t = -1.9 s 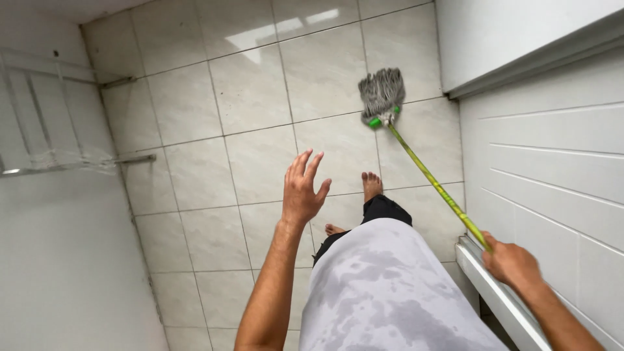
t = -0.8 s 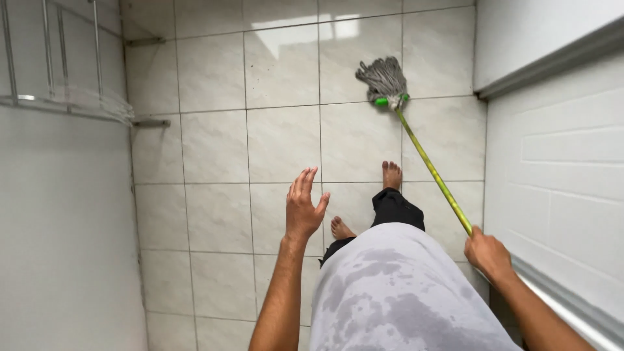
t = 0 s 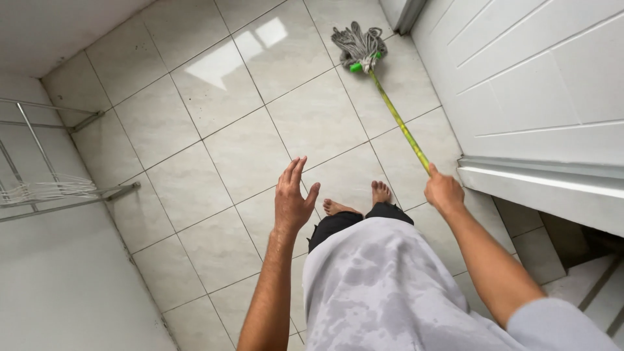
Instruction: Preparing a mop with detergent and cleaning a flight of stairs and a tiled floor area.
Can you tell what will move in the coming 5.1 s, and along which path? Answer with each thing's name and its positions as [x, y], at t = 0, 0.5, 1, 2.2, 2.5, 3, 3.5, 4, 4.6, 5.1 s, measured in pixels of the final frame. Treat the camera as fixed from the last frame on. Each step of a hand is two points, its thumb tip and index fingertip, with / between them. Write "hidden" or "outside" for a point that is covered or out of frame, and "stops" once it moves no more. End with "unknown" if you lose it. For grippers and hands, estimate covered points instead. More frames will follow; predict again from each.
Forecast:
string mop with green handle: [393, 110] [429, 159] [411, 133] [381, 161] [400, 135] [397, 132] [355, 137] [378, 96] [392, 132] [387, 147]
left hand: [317, 184]/[305, 156] [383, 193]/[382, 162] [358, 223]/[362, 194] [373, 218]/[366, 205] [377, 196]/[374, 181] [375, 191]/[373, 180] [311, 213]/[314, 196] [357, 170]/[355, 146] [356, 199]/[361, 180] [337, 220]/[339, 204]
right hand: [433, 180]/[430, 166] [449, 226]/[452, 215] [421, 200]/[424, 185] [430, 229]/[436, 213] [481, 206]/[489, 187] [447, 176]/[470, 139] [447, 145]/[471, 107] [454, 164]/[478, 128] [476, 173]/[500, 138] [478, 170]/[515, 143]

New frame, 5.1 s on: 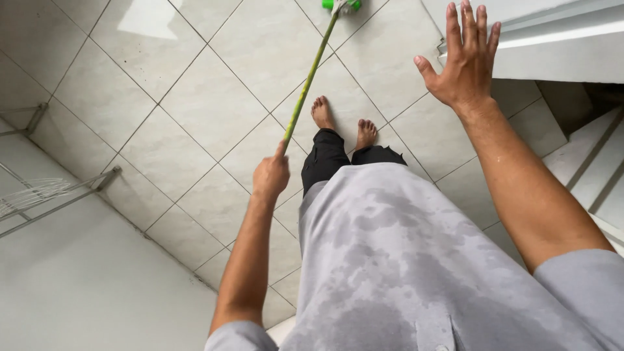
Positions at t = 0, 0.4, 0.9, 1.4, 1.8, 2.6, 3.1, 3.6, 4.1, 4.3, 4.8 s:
string mop with green handle: [318, 59] [324, 59] [299, 101] [275, 94] [252, 97] [226, 113] [251, 189] [214, 121] [253, 184] [215, 159] [206, 192]
left hand: [285, 159]/[285, 141] [294, 141]/[296, 122] [277, 192]/[273, 178] [295, 174]/[285, 159] [260, 186]/[254, 172] [241, 180]/[236, 162] [272, 272]/[265, 256] [248, 184]/[241, 172] [301, 251]/[291, 241] [265, 210]/[256, 201] [250, 253]/[241, 242]
right hand: [416, 56]/[452, 5] [434, 71]/[465, 24] [398, 83]/[408, 40] [363, 103]/[358, 62] [333, 119]/[333, 73] [321, 165]/[323, 130] [274, 153]/[262, 116] [307, 135]/[291, 97] [256, 133]/[229, 101] [257, 144]/[231, 114] [240, 172]/[218, 144]

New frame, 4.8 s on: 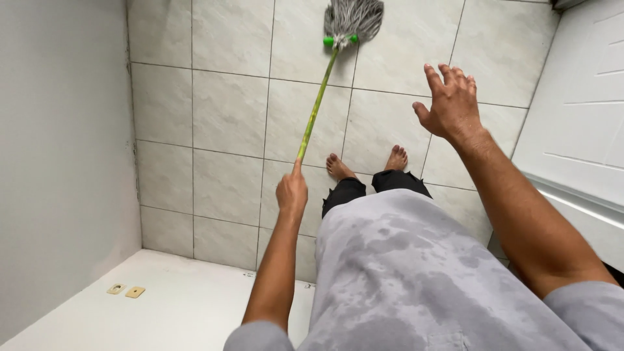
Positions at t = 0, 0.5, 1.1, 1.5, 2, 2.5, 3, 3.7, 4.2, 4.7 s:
string mop with green handle: [322, 90] [317, 51] [269, 128] [271, 59] [256, 113] [241, 59] [228, 79] outside [220, 94] [149, 7]
left hand: [299, 175]/[298, 158] [297, 116]/[298, 103] [252, 210]/[249, 195] [266, 132]/[263, 112] [249, 197]/[244, 183] [253, 126]/[250, 113] [242, 162]/[234, 152] [218, 68]/[211, 56] [257, 169]/[246, 163] [189, 62]/[178, 50]
right hand: [415, 106]/[429, 66] [405, 109]/[418, 68] [360, 70]/[366, 22] [375, 111]/[383, 70] [356, 95]/[362, 53] [319, 66]/[313, 22] outside outside outside outside

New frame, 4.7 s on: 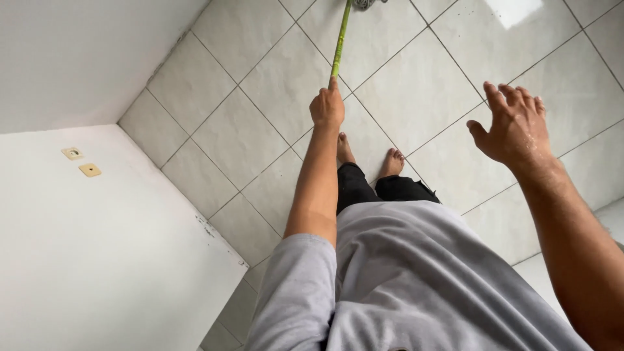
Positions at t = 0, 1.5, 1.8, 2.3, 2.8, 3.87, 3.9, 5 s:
string mop with green handle: [344, 27] [253, 38] [244, 55] outside [224, 39] [236, 19] [236, 6] [222, 119]
left hand: [333, 98]/[332, 77] [231, 135]/[222, 122] [235, 141]/[235, 151] outside [226, 124]/[224, 118] [218, 102]/[219, 89] [218, 90]/[221, 78] [249, 176]/[244, 170]
right hand: [472, 125]/[488, 84] outside outside outside outside outside outside [323, 170]/[319, 142]

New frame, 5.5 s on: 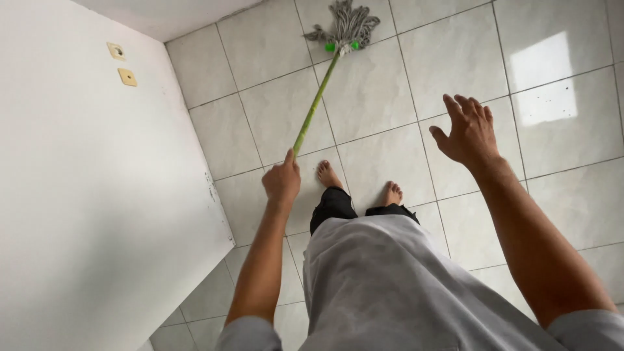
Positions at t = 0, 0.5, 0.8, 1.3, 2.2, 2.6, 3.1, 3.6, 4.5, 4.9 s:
string mop with green handle: [320, 92] [301, 68] [328, 14] [312, 64] [299, 89] [296, 23] [316, 76] [343, 1] [263, 123] [321, 91]
left hand: [295, 163]/[291, 152] [284, 122]/[282, 116] [313, 83]/[312, 71] [267, 138]/[266, 122] [286, 168]/[280, 166] [302, 90]/[295, 85] [301, 160]/[296, 150] [327, 72]/[328, 59] [208, 182]/[218, 167] [288, 155]/[294, 138]
right hand: [435, 130]/[445, 98] [396, 126]/[408, 97] [430, 119]/[447, 87] [470, 20]/outside [436, 12]/outside [431, 31]/[429, 2] [449, 35]/[453, 7] [451, 32]/[459, 1] [358, 156]/[377, 129] [369, 190]/[394, 172]

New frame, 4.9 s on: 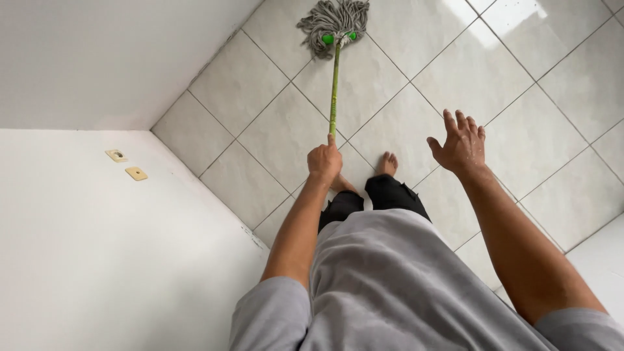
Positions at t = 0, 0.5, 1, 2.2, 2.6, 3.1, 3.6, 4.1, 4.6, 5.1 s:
string mop with green handle: [335, 78] [317, 174] [377, 127] [379, 189] [325, 236] [407, 203] [347, 243] [445, 225] [376, 258] [479, 257]
left hand: [333, 153]/[329, 136] [274, 263]/[279, 242] [366, 185]/[361, 169] [338, 250]/[344, 231] [257, 292]/[267, 275] [372, 242]/[370, 226] [272, 291]/[278, 274] [405, 262]/[408, 245] [298, 295]/[306, 277] [435, 293]/[441, 273]
right hand: [432, 141]/[446, 112] [444, 152]/[458, 123] [460, 211]/[467, 186] [462, 276]/[486, 259] [437, 306]/[457, 292] [447, 327]/[464, 313] [437, 317]/[454, 303] [453, 340]/[465, 326] [479, 330]/[504, 323] outside

